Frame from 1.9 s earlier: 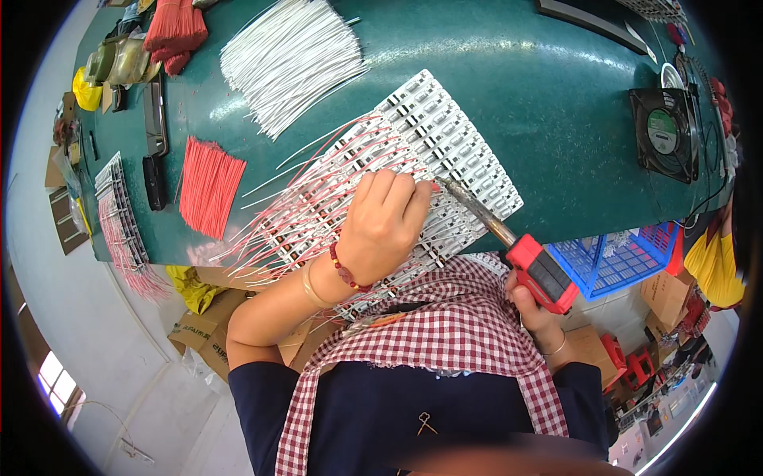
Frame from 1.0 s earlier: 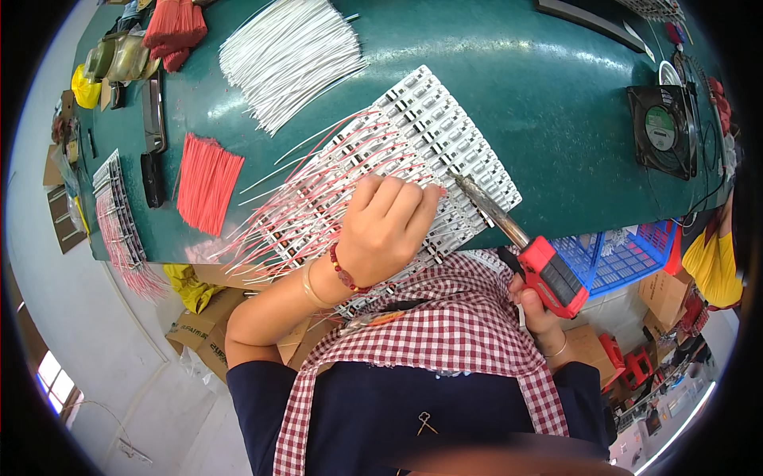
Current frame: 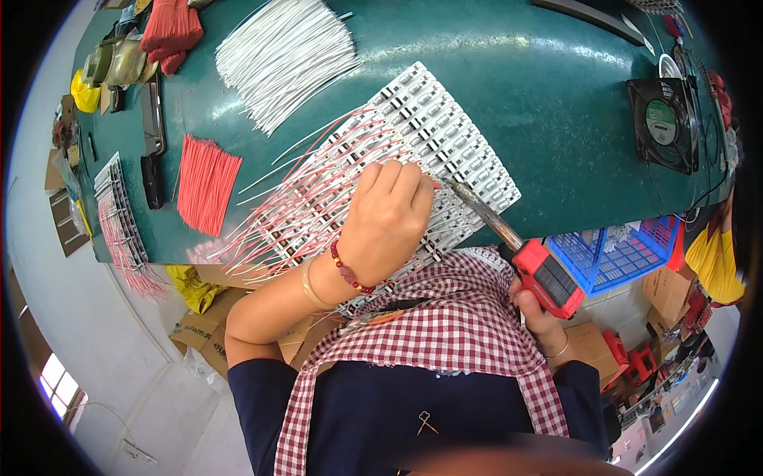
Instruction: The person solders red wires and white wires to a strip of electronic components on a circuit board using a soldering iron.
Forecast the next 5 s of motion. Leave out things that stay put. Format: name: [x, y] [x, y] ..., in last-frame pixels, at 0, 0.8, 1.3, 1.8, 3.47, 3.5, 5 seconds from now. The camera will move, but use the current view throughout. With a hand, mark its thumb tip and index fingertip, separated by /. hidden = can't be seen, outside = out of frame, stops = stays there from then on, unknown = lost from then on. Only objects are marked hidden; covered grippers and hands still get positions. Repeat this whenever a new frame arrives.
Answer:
small bunch of red wires: [434, 181] [435, 186] [436, 186] [439, 188] [445, 200] stops
left hand: [419, 198]/[429, 181] [415, 202]/[430, 184] [416, 200]/[430, 185] [416, 201]/[430, 186] [430, 219]/[440, 202] stops

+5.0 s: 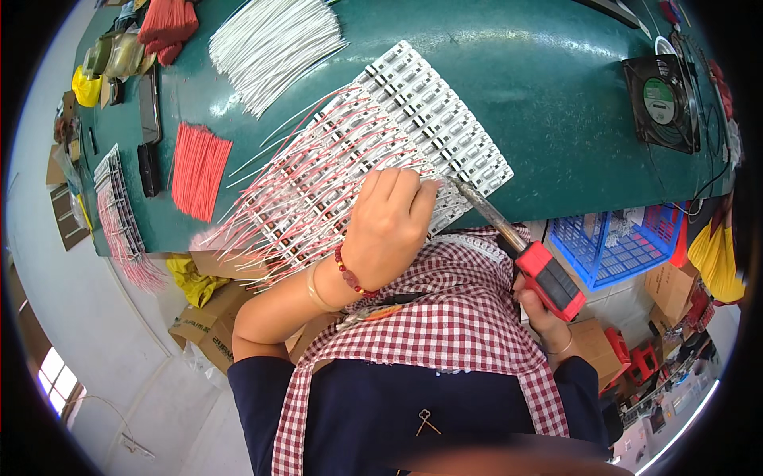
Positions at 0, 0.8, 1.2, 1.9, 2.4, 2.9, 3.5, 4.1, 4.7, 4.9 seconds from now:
small bunch of red wires: [438, 181] [443, 185] [443, 188] [441, 189] [442, 189] [442, 189] [442, 188] [449, 196] stops
left hand: [420, 199]/[433, 184] [419, 199]/[434, 188] [424, 202]/[441, 191] [423, 203]/[440, 193] [426, 199]/[437, 195] [425, 196]/[435, 192] [423, 196]/[430, 194] [433, 202]/[438, 202] stops

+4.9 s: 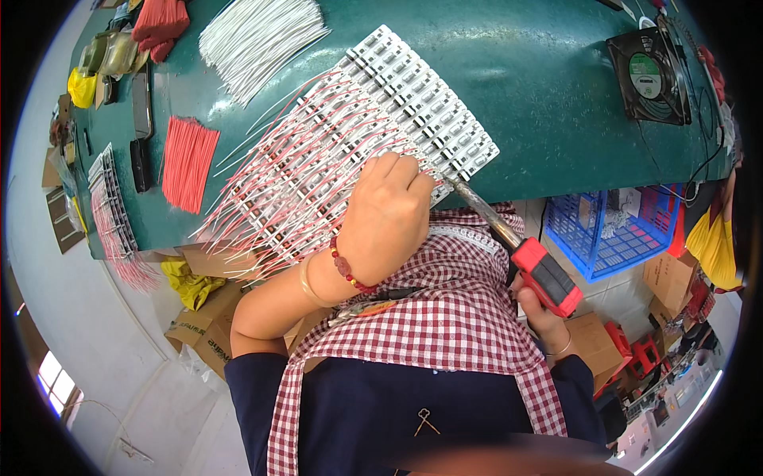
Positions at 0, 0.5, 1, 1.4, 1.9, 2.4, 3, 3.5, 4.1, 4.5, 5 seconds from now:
red soldering gun: [534, 259] [539, 259] [545, 262] [539, 258] [540, 258] [537, 259] [575, 234] [650, 198] [643, 150] [668, 148] [701, 227]
white circuit board panel with red and white wires: [356, 148] [356, 148] [356, 148] [356, 148] [356, 148] [356, 148] [342, 147] [127, 281] [107, 204] [105, 217] [105, 217]
left hand: [423, 189]/[427, 189] [418, 183]/[421, 182] [424, 188]/[425, 187] [424, 186]/[427, 182] [421, 184]/[424, 177] [421, 184]/[424, 176] [388, 205]/[392, 163] [167, 287]/[125, 228] [110, 203]/[102, 195] [140, 46]/[128, 28] unknown
right hand: [514, 292]/[515, 283] [516, 293]/[516, 286] [522, 293]/[520, 283] [516, 289]/[516, 281] [517, 287]/[516, 280] [515, 286]/[514, 278] [547, 264]/[541, 234] [631, 210]/[621, 179] [626, 165]/[613, 140] [648, 176]/[631, 131] [687, 237]/[681, 195]

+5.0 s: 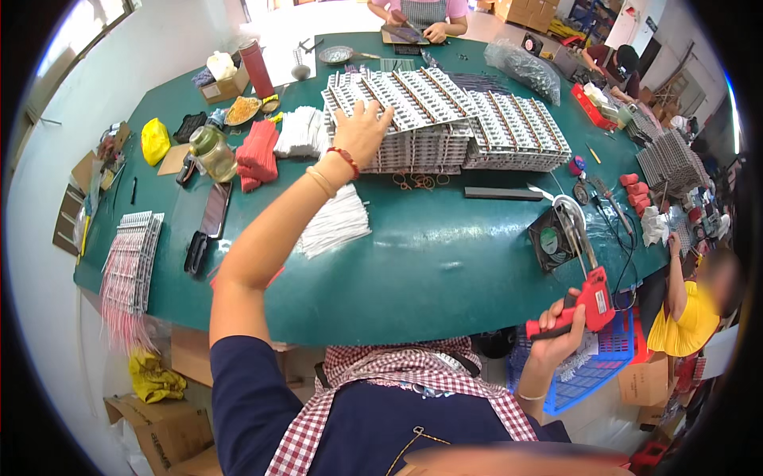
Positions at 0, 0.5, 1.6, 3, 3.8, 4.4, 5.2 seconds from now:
red soldering gun: [594, 295] [567, 281] [544, 282] [533, 250] [418, 295] [423, 310] [424, 317]
white circuit board panel: [399, 100] [415, 281] [410, 276] stops
small bunch of white wires: hidden hidden hidden [303, 251] [285, 300] stops
left hand: [373, 128]/[388, 109] [376, 333]/[390, 304] [344, 205]/[344, 204] [304, 254]/[309, 245] [325, 292]/[331, 279] [329, 293]/[334, 279] [330, 298]/[336, 284]
right hand: [584, 306]/[573, 288] [564, 292]/[546, 277] [540, 294]/[523, 283] [533, 260]/[515, 257] [416, 316]/[412, 322] [413, 338]/[417, 340] [417, 339]/[420, 343]

